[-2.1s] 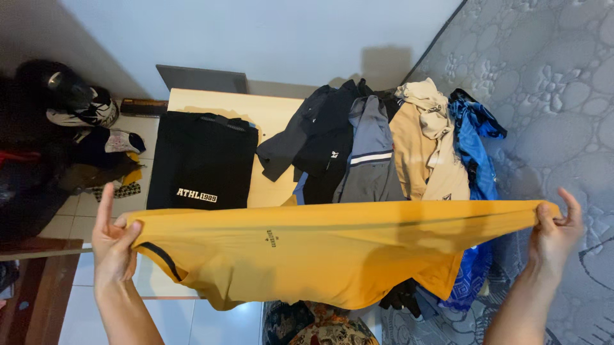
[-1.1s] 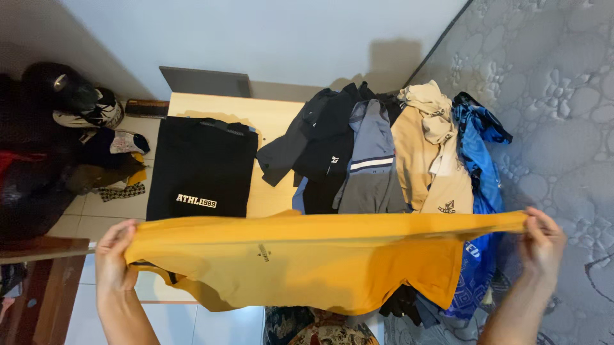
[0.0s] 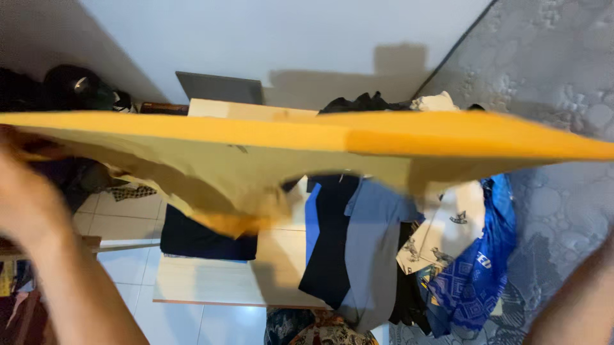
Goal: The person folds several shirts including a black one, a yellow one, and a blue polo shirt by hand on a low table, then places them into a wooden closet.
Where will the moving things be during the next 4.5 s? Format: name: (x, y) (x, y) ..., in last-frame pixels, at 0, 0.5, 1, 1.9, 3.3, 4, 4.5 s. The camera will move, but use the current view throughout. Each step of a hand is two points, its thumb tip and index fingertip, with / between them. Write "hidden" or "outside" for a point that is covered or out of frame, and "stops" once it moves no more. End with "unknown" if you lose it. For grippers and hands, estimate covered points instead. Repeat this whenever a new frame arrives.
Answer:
yellow Quiksilver T-shirt: (307, 149) (310, 214) (312, 208) (305, 210) (308, 221) (316, 228) (314, 227)
left hand: (13, 150)/(24, 143) (134, 306)/(133, 296) (161, 197)/(160, 195) (171, 274)/(167, 280) (225, 209)/(215, 202) (245, 151)/(237, 154) (247, 145)/(234, 143)
right hand: (583, 181)/(583, 173) (500, 263)/(495, 254) (478, 199)/(474, 199) (450, 271)/(445, 266) (408, 212)/(411, 194) (413, 182)/(414, 162) (417, 185)/(418, 182)

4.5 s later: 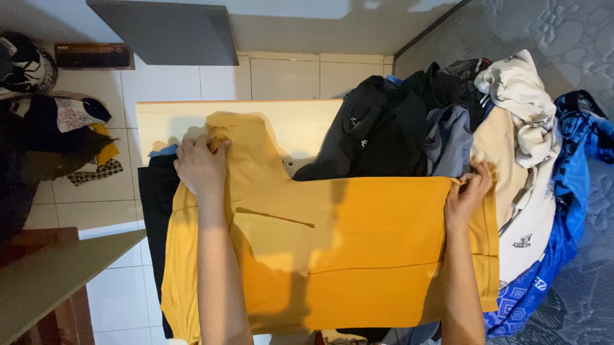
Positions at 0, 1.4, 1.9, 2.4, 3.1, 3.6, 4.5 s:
yellow Quiksilver T-shirt: (331, 244) (332, 280) (330, 267) (342, 266) (339, 281) (335, 283) (325, 290)
left hand: (228, 144)/(208, 143) (174, 325)/(170, 306) (205, 305)/(205, 303) (223, 302)/(221, 300) (217, 275)/(183, 253) (223, 294)/(191, 262) (207, 302)/(165, 289)
right hand: (458, 180)/(463, 180) (507, 280)/(498, 270) (333, 308)/(326, 293) (276, 275)/(275, 271) (270, 289)/(276, 261) (262, 291)/(268, 262) (190, 270)/(190, 258)

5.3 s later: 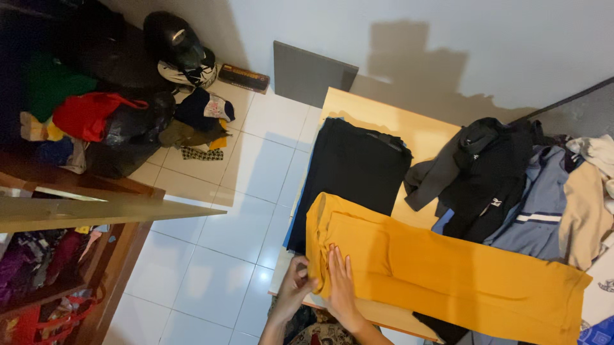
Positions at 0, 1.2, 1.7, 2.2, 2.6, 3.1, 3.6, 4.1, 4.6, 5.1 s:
yellow Quiksilver T-shirt: (441, 273) (437, 278) (485, 291) (481, 285) (486, 286) (492, 281) (499, 287) (492, 301) (440, 290) (386, 183)
left hand: (314, 277)/(308, 265) (403, 251)/(402, 237) (539, 276)/(512, 270) (543, 275)/(529, 266) (551, 262)/(548, 254) (464, 236)/(459, 223) (448, 256)/(441, 239) (487, 278)/(479, 272) (431, 260)/(423, 246) (344, 237)/(337, 230)
right hand: (317, 277)/(333, 250) (369, 298)/(363, 281) (490, 337)/(492, 320) (508, 324)/(500, 311) (532, 335)/(533, 329) (480, 333)/(489, 327) (416, 321)/(409, 309) outside/(458, 336) (495, 311)/(473, 287) (422, 251)/(409, 247)

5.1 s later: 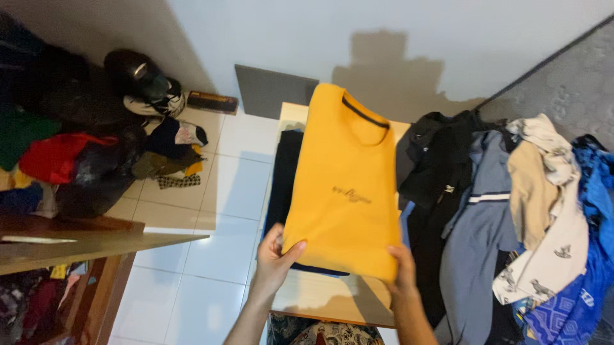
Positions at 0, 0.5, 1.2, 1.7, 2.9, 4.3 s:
yellow Quiksilver T-shirt: (345, 187) (318, 199) (318, 199) (319, 201) (318, 204) (343, 199)
left hand: (305, 243)/(299, 238) (276, 254)/(269, 247) (273, 257)/(273, 257) (283, 269)/(284, 260) (273, 256)/(255, 236) (431, 287)/(418, 259)
right hand: (391, 248)/(380, 245) (348, 258)/(348, 247) (348, 272)/(343, 270) (347, 271)/(341, 270) (350, 284)/(353, 279) (458, 299)/(456, 295)

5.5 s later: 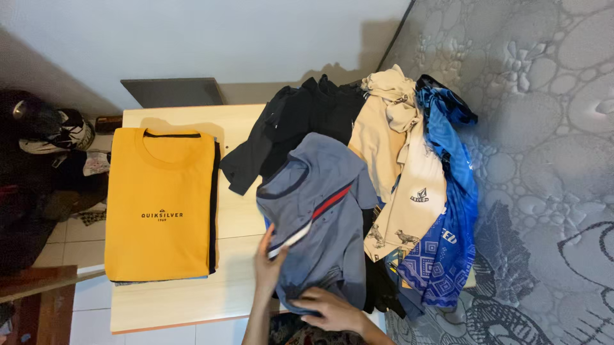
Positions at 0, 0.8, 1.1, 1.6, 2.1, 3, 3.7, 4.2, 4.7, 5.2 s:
blue-gray shirt with red and white stripe: (319, 225) (296, 241) (295, 244) (333, 239) (306, 267) (273, 222) (288, 218) (278, 216) (306, 222) (251, 123)
left hand: (287, 246)/(273, 225) (289, 180)/(288, 156) (268, 197)/(268, 193) (144, 239)/(147, 227) (133, 292)/(134, 291) (127, 250)/(130, 246) (63, 229)/(46, 208) (84, 231)/(68, 215) (91, 172)/(82, 166) outside
right hand: (304, 320)/(293, 304) (347, 275)/(354, 265) (356, 308)/(352, 270) (483, 254)/(498, 230) (470, 290)/(469, 273) (385, 197)/(378, 199) (511, 159)/(512, 159) (494, 204)/(500, 184) (524, 161)/(530, 154) (511, 179)/(510, 172)

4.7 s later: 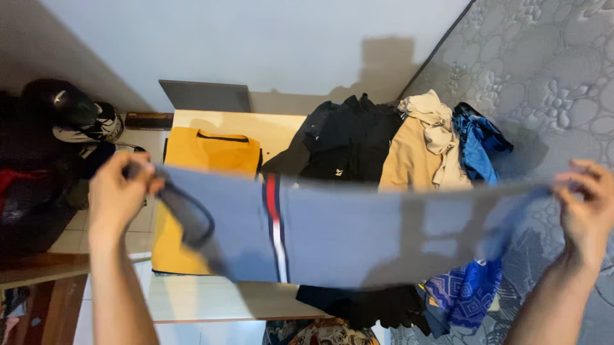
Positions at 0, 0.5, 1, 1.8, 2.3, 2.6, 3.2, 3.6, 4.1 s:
blue-gray shirt with red and white stripe: (341, 233) (299, 135) (317, 225) (300, 204) (300, 214) (301, 214) (313, 219) (314, 218) (318, 219)
left hand: (147, 168)/(140, 162) (52, 200)/(50, 198) (136, 212)/(138, 207) (142, 269)/(144, 271) (157, 283)/(142, 276) (172, 281)/(166, 277) (237, 235)/(217, 217) (241, 211)/(226, 199) (227, 270)/(226, 278)
right hand: (553, 191)/(559, 184) (539, 207)/(538, 200) (489, 204)/(487, 199) (470, 252)/(462, 243) (459, 271)/(455, 264) (440, 279)/(438, 267) (327, 251)/(312, 240) (295, 229)/(287, 224) (283, 271)/(283, 273)

